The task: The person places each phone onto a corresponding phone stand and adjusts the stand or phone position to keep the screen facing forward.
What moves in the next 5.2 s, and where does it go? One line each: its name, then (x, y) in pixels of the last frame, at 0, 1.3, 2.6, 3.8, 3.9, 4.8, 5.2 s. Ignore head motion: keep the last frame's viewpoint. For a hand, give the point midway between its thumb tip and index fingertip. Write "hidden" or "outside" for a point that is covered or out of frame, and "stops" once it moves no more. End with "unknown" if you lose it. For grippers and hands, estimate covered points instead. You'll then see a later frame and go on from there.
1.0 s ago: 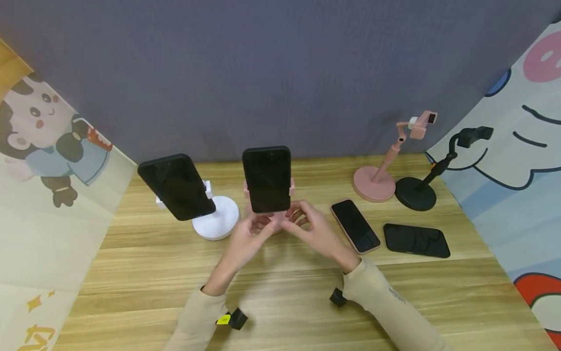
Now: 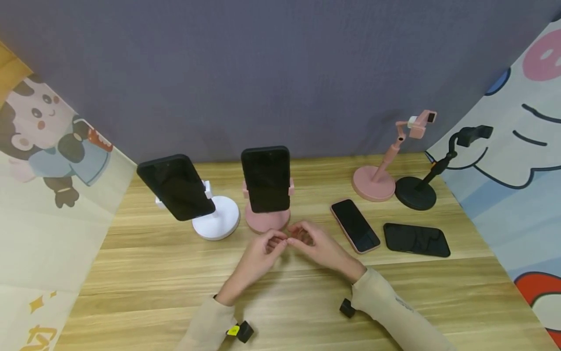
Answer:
pink phone stand: (387, 161) (387, 161) (387, 161) (384, 158) (381, 159) (362, 159) (354, 163)
left hand: (289, 242) (320, 251) (360, 203) (364, 191) (362, 191) (339, 196) (332, 201)
right hand: (291, 238) (373, 178) (449, 123) (426, 111) (423, 112) (397, 115) (388, 121)

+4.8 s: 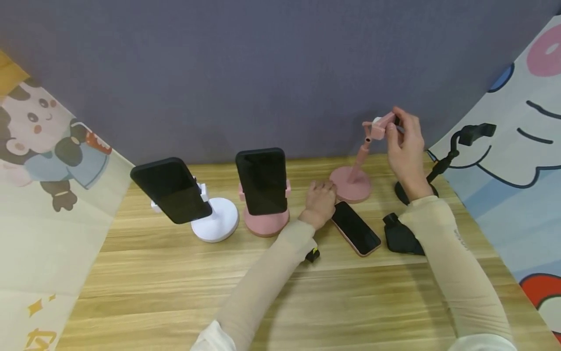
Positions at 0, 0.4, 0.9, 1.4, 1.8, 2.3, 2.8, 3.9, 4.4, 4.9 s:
pink phone stand: (361, 159) (352, 164) (345, 170) (338, 177) (335, 182) (331, 184) stops
phone in pink case: (355, 229) (352, 232) (347, 237) (344, 240) (344, 242) (343, 243) (343, 244) stops
left hand: (339, 196) (332, 201) (324, 204) (318, 212) (317, 212) (313, 213) (309, 212) (310, 219) (310, 230) (309, 239)
right hand: (396, 114) (387, 120) (377, 132) (367, 142) (366, 149) (361, 152) (356, 155) (359, 164) (349, 190) (337, 212)

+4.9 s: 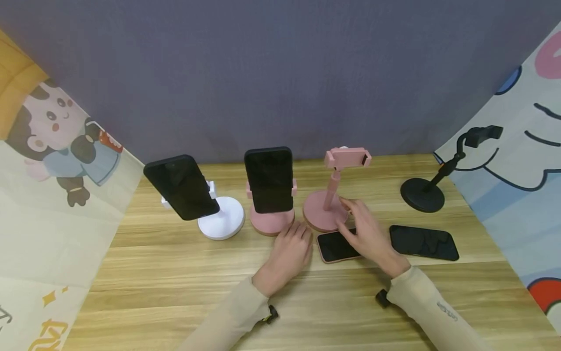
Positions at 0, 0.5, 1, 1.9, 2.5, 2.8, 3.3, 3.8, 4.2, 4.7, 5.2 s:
phone in pink case: (343, 247) (343, 247) (342, 245) (340, 246) (336, 248) (333, 245) (328, 243) (323, 237) stops
left hand: (314, 238) (310, 246) (302, 253) (297, 256) (297, 256) (299, 254) (310, 253) (319, 252) (321, 254) (311, 252) (303, 247)
right hand: (342, 212) (328, 236) (323, 251) (323, 255) (321, 259) (319, 250) (320, 244) (324, 230) (334, 219) (343, 212) (343, 212)

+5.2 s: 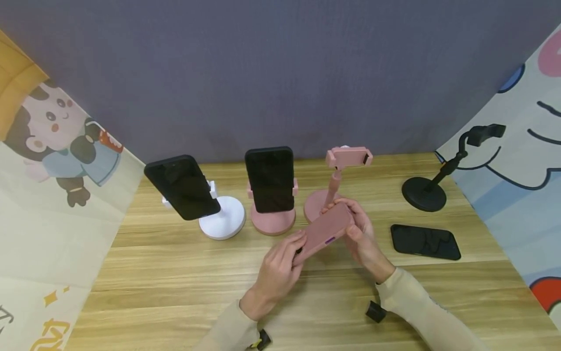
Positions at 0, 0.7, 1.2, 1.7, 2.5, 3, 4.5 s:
phone in pink case: (323, 233) (315, 239) (312, 244) (309, 246) (307, 247) (309, 243) (315, 236)
left hand: (304, 247) (301, 248) (307, 252) (309, 250) (308, 246) (315, 243) (301, 250)
right hand: (344, 212) (339, 213) (333, 217) (327, 225) (317, 237) (314, 240) (332, 222)

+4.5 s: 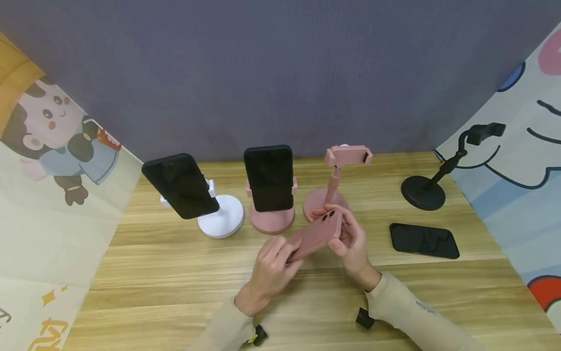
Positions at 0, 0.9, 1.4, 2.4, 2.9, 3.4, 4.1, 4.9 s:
phone in pink case: (315, 235) (324, 231) (335, 225) (354, 202) (363, 191) (367, 179) (362, 167) (357, 158)
left hand: (300, 249) (312, 247) (325, 242) (334, 218) (344, 192) (342, 164) (340, 152) (340, 153)
right hand: (331, 221) (340, 216) (348, 208) (368, 184) (373, 172) (378, 160) (370, 149) (357, 133)

